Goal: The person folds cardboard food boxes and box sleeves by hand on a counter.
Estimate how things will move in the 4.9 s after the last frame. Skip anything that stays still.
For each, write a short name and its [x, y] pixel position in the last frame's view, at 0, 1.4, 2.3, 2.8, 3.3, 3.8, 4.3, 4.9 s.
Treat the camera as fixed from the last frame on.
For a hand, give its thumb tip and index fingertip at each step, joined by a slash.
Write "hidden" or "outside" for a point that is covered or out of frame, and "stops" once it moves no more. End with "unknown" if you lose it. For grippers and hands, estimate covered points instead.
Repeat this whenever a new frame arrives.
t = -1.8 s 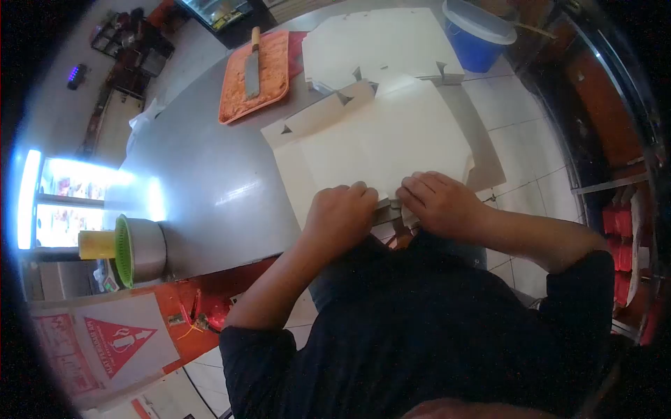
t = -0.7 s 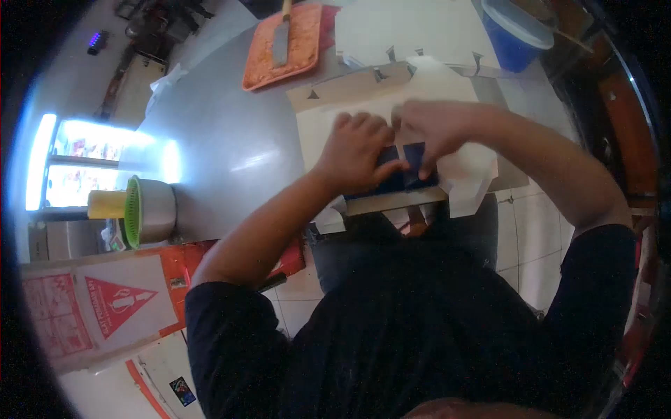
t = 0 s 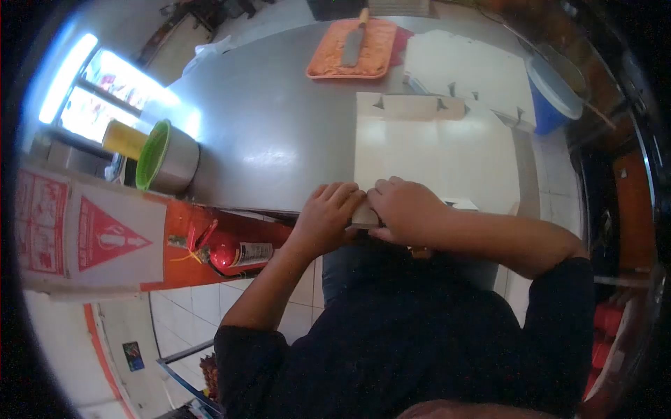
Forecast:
stack of flat cardboard box blanks: [430, 162] [435, 160] [433, 163] [334, 143] [242, 141] [251, 131] stops
blue and orange cardboard food box: hidden hidden hidden hidden hidden [233, 122] [240, 124] [248, 115]
left hand: [355, 228]/[360, 196] [350, 171]/[347, 156] [352, 111]/[365, 123] [242, 154]/[249, 161] [226, 175]/[226, 171] [263, 148]/[223, 144] [286, 136]/[281, 140] [256, 124]/[260, 129]
right hand: [377, 232]/[380, 206] [367, 193]/[387, 178] [509, 161]/[513, 171] [462, 129]/[463, 123] [388, 129]/[395, 124] [393, 134]/[399, 129] stops

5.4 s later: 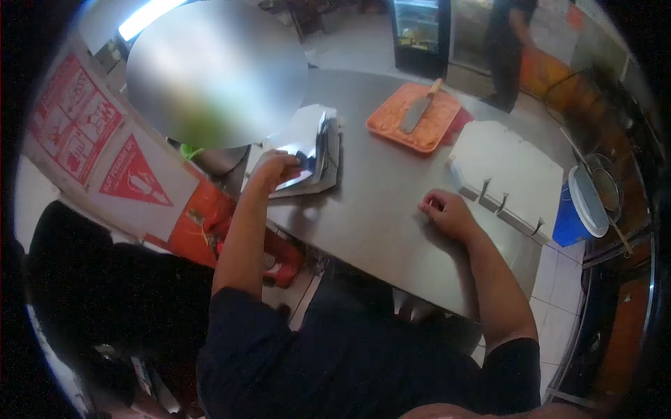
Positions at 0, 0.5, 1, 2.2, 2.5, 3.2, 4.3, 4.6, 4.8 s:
blue and orange cardboard food box: [297, 145] [286, 136] [310, 64] [426, 91] [456, 97] [481, 98] [554, 115] [543, 113] [527, 90]
left hand: [294, 158]/[294, 158] [270, 134]/[268, 131] [288, 109]/[261, 91] [480, 138]/[485, 106] [480, 108]/[480, 81] [492, 100]/[479, 77] [508, 133]/[505, 92] [507, 141]/[521, 120] [509, 141]/[527, 137]
right hand: [423, 207]/[428, 207] [424, 204]/[430, 207] [398, 213]/[417, 160] [567, 172]/[601, 142] [574, 170]/[569, 148] [531, 172]/[529, 150] [581, 131]/[588, 127] [573, 128]/[581, 119] [544, 131]/[545, 119]

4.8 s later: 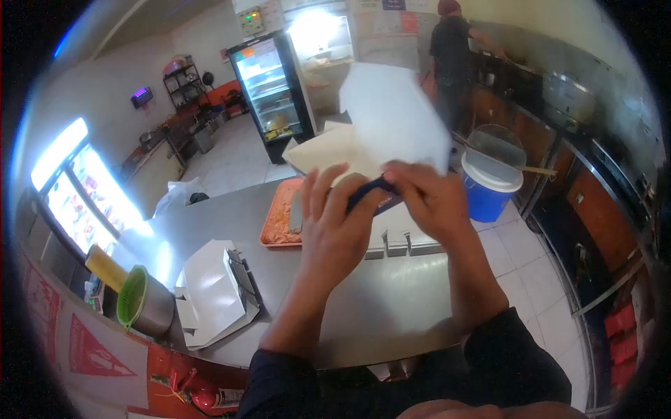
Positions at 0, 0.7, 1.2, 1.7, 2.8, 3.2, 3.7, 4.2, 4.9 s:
blue and orange cardboard food box: [362, 152] [328, 172] [333, 201] [344, 190] [399, 200] [390, 178] [393, 169] [363, 264] [342, 294]
left hand: [367, 207]/[379, 195] [321, 217]/[291, 177] [389, 233]/[367, 215] [382, 218]/[380, 211] [396, 262]/[411, 247] [389, 243]/[404, 231] [397, 232]/[405, 228] [336, 299]/[314, 253] [242, 321]/[233, 306]
right hand: [392, 178]/[389, 166] [418, 162]/[408, 169] [420, 243]/[389, 196] [400, 230]/[394, 215] [409, 202]/[426, 199] [406, 205]/[403, 195] [414, 201]/[401, 181] [497, 153]/[487, 135] [492, 157]/[475, 144]

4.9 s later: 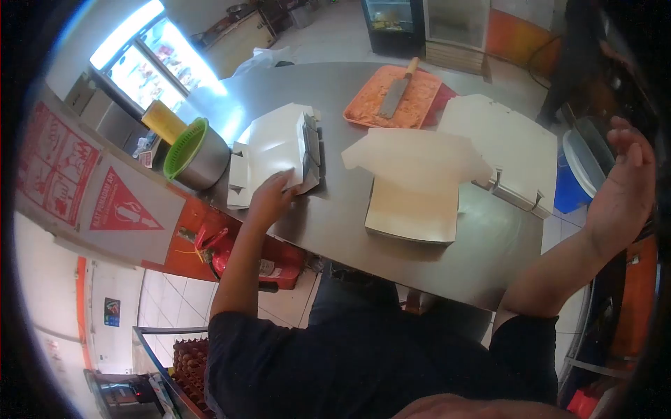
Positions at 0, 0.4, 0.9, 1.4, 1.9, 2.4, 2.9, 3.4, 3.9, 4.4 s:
blue and orange cardboard food box: [273, 153] [272, 150] [271, 140] outside [476, 77] [458, 83] [477, 85] [472, 94] [461, 80] [419, 28]
left hand: [295, 190]/[291, 173] [282, 173]/[282, 171] [246, 141]/[243, 144] [236, 70]/[234, 75] [442, 52]/[450, 23] [454, 84]/[446, 50] [467, 96]/[449, 61] [477, 104]/[455, 61] [488, 97]/[466, 66] [495, 129]/[500, 86]
right hand: [632, 151]/[620, 125] [622, 137]/[611, 125] [620, 137]/[613, 122] [490, 150]/[515, 94] [523, 174]/[529, 139] [539, 157]/[549, 117] [601, 197]/[570, 115] [532, 213]/[536, 167] [534, 163]/[536, 125] [520, 151]/[545, 142]

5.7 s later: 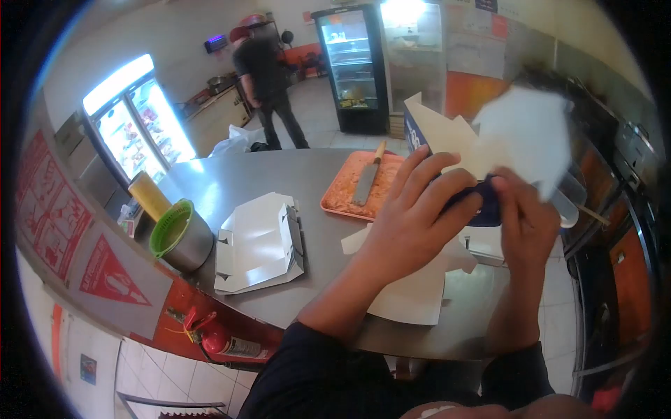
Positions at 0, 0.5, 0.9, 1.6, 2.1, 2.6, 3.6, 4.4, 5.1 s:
blue and orange cardboard food box: [411, 288] [411, 288] [411, 288] [411, 288] [411, 288] [411, 288] [411, 288] [424, 293] [433, 299]
blue and orange cardboard food box: [477, 157] [478, 168] [458, 164] [476, 170] [468, 177] [455, 142] [508, 189] [520, 289] [471, 305]
left hand: [460, 216]/[473, 204] [379, 150]/[379, 128] [345, 158]/[385, 134] [471, 228]/[479, 205] [465, 232]/[474, 191] [457, 210]/[471, 191] [473, 247]/[489, 227] [380, 334]/[376, 308] [435, 343]/[442, 326]
right hand: [495, 182]/[501, 171] [533, 187]/[532, 175] [515, 209]/[523, 182] [493, 228]/[482, 183] [475, 211]/[478, 196] [484, 195]/[494, 199] [497, 212]/[499, 215] [566, 344]/[569, 286] [454, 330]/[470, 303]

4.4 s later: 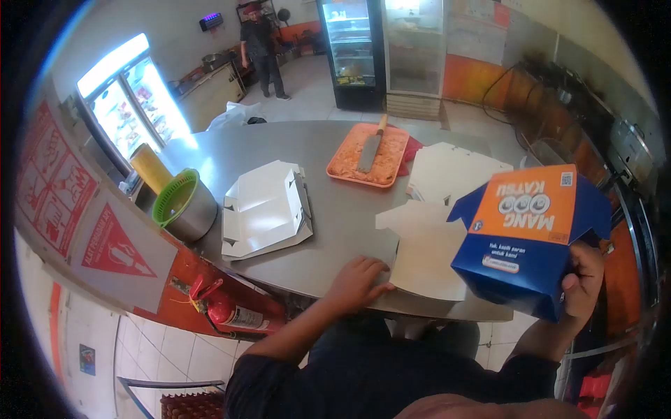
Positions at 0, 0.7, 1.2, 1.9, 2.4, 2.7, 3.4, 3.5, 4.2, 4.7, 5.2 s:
blue and orange cardboard food box: [430, 251] [438, 257] [437, 269] [440, 275] [434, 273] [435, 272] [428, 269] [428, 267] [441, 277] [450, 272] [448, 271]
blue and orange cardboard food box: [521, 239] [479, 252] [469, 229] [459, 237] [460, 234] [459, 233] [453, 231] [453, 228] [451, 239] [452, 231] [451, 229]
left hand: [389, 291]/[384, 267] [441, 300]/[447, 283] [436, 300]/[451, 287] [442, 296]/[456, 287] [439, 298]/[447, 285] [438, 294]/[445, 286] [436, 290]/[440, 280] [436, 284]/[438, 272] [434, 284]/[429, 267] [430, 278]/[435, 264] [427, 276]/[430, 255]
right hand: [566, 286]/[564, 240] [466, 274]/[478, 252] [440, 260]/[445, 253] [445, 244]/[451, 232] [438, 256]/[446, 251] [436, 252]/[446, 245] [429, 251]/[438, 246] [432, 252]/[441, 246] [476, 217]/[478, 216] [488, 229]/[485, 220] [486, 231]/[484, 221]

